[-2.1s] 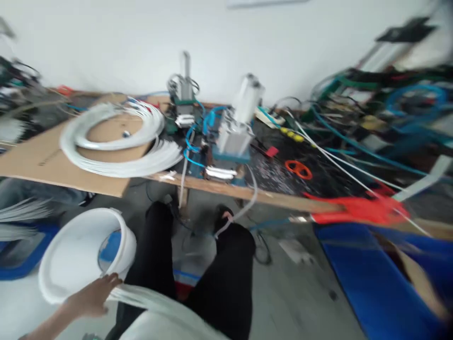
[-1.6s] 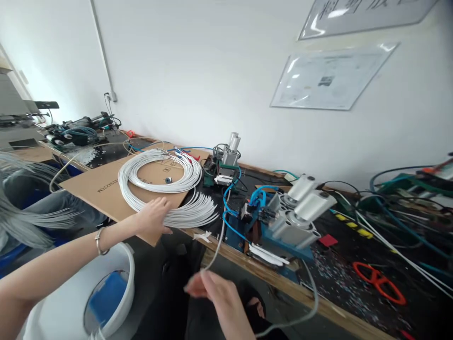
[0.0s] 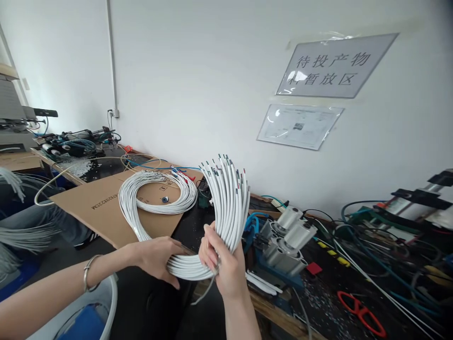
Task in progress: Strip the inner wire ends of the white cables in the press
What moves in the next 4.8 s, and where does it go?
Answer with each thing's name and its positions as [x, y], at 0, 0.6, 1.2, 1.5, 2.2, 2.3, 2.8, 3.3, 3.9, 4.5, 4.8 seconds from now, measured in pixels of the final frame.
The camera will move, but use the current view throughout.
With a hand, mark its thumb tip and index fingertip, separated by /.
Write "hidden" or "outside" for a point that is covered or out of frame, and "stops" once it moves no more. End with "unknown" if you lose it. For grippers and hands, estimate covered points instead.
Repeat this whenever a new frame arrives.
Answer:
white cable bundle with colored wire tips: [198, 265] [197, 260] [199, 264] [198, 266] [188, 303] [183, 308] [185, 314] [187, 315] [175, 296] [171, 314] [174, 314]
white cable bundle: [195, 261] [196, 248] [192, 241] [189, 242] [180, 240] [179, 247] [179, 242] [175, 247] [179, 249] stops
single white cable: hidden hidden hidden hidden hidden hidden hidden hidden hidden [252, 327] outside
left hand: [177, 294]/[189, 266] [211, 255]/[207, 264] [212, 242]/[210, 248] [210, 233]/[203, 245] [218, 237]/[217, 234] [221, 244]/[220, 239] [224, 243]/[222, 236] [215, 250]/[215, 238] outside outside outside
right hand: [204, 224]/[210, 244] [205, 219]/[203, 223] [219, 235]/[216, 234] [222, 235]/[219, 233] [219, 292]/[205, 306] [214, 314]/[202, 326] [218, 327]/[207, 310] [226, 315]/[208, 327] outside/[206, 326] outside [259, 334]/outside

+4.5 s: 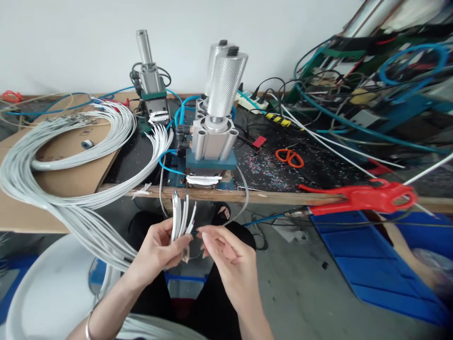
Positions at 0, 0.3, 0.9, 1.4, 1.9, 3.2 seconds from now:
white cable bundle with colored wire tips: [117, 253] [120, 248] [120, 244] [119, 242] [118, 244] [127, 216]
single white cable: [191, 222] [191, 234] [199, 242] [194, 235] [193, 235] [196, 229]
left hand: [193, 233]/[186, 241] [191, 232]/[188, 248] [197, 241]/[188, 257] [190, 234]/[187, 253] [189, 236]/[189, 251] [174, 191]/[176, 211]
right hand: [202, 234]/[197, 233] [194, 226]/[193, 234] [198, 240]/[202, 245] [191, 221]/[199, 232] [192, 228]/[196, 235] [205, 216]/[202, 216]

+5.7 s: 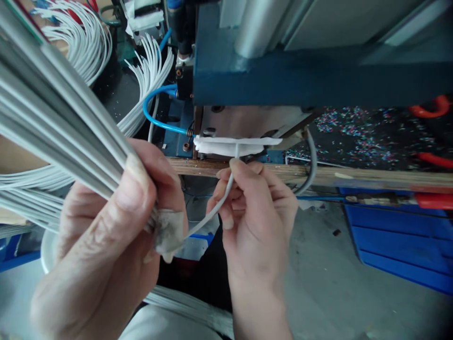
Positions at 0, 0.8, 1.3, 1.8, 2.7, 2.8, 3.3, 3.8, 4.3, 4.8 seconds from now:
white cable bundle with colored wire tips: hidden outside outside [13, 300] outside outside outside outside outside [11, 273]
single white cable: [216, 209] [176, 295] [172, 282] hidden hidden hidden hidden hidden hidden hidden
left hand: [139, 171]/[159, 176] [121, 243]/[147, 229] [96, 292]/[131, 273] [151, 259]/[162, 246] [78, 324]/[98, 307] unknown
right hand: [228, 159]/[231, 189] [185, 262]/[189, 282] [185, 263]/[189, 275] [185, 253]/[195, 273] [201, 291]/[206, 311] [197, 293]/[203, 314] [190, 297]/[194, 314] [195, 295]/[199, 307] [196, 281]/[197, 291] [204, 268]/[202, 278]

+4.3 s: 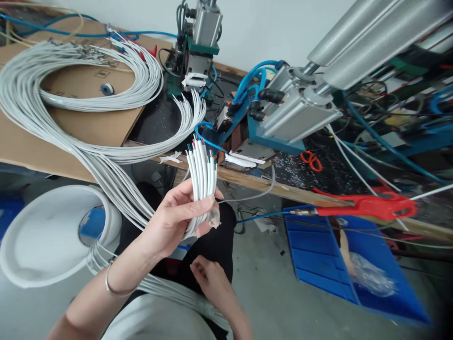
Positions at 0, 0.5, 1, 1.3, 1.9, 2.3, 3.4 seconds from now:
white cable bundle with colored wire tips: [134, 208] [153, 191] [158, 191] [157, 199] [174, 197] stops
single white cable: hidden hidden hidden hidden [241, 193] [241, 198] [243, 206]
left hand: [218, 198]/[221, 196] [225, 180]/[226, 179] [227, 179]/[228, 178] [230, 189]/[228, 193] [245, 197]/[233, 209] [243, 200]/[227, 213] [246, 205]/[227, 223]
right hand: [193, 264]/[192, 273] [198, 254]/[196, 263] [199, 251]/[198, 261] [221, 221]/[212, 231] [247, 188]/[246, 192] [247, 193]/[251, 204] [244, 199]/[253, 208]

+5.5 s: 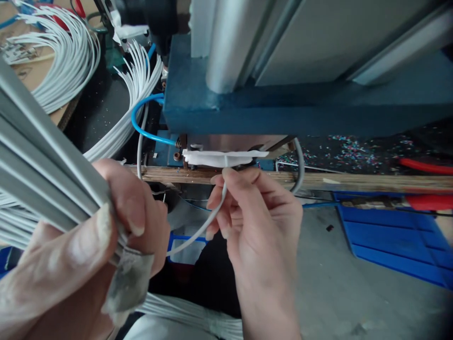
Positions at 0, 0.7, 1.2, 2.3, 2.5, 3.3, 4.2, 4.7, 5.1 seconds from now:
white cable bundle with colored wire tips: hidden [69, 186] hidden [31, 298] [30, 307] [23, 307] [38, 303] [37, 294] [18, 299]
single white cable: [209, 222] [208, 221] [208, 224] [81, 270] [81, 270] [81, 270] [81, 270] [81, 270] hidden
single white cable: hidden hidden hidden [187, 222] [188, 244] [200, 256] [213, 284] [198, 237] [193, 261]
right hand: [223, 167]/[225, 194] [219, 164]/[222, 190] [221, 174]/[220, 199] [200, 235]/[198, 248] [190, 230]/[191, 230] [216, 236]/[225, 267] [206, 292]/[240, 296] [191, 248]/[186, 248] [216, 217]/[207, 220]

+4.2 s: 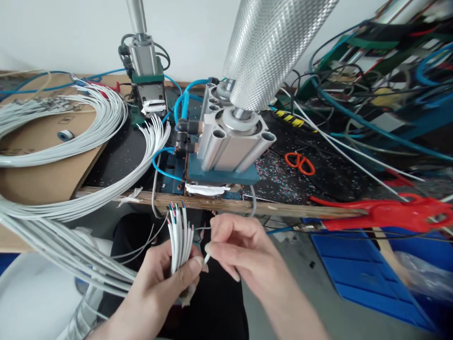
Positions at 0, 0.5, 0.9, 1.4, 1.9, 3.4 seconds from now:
white cable bundle with colored wire tips: [103, 272] [100, 268] [99, 263] [150, 192] [160, 193] [128, 242]
single white cable: [207, 257] [198, 236] [195, 251] [207, 238] [208, 233] [202, 245]
left hand: [203, 251]/[197, 272] [195, 236]/[193, 253] [180, 221]/[180, 231] [174, 212]/[178, 211] [179, 211]/[180, 209] [180, 221]/[182, 215]
right hand: [205, 249]/[220, 258] [194, 241]/[191, 241] [208, 222]/[203, 226] [213, 199]/[213, 214] [214, 195]/[216, 212] [207, 226]/[207, 238]

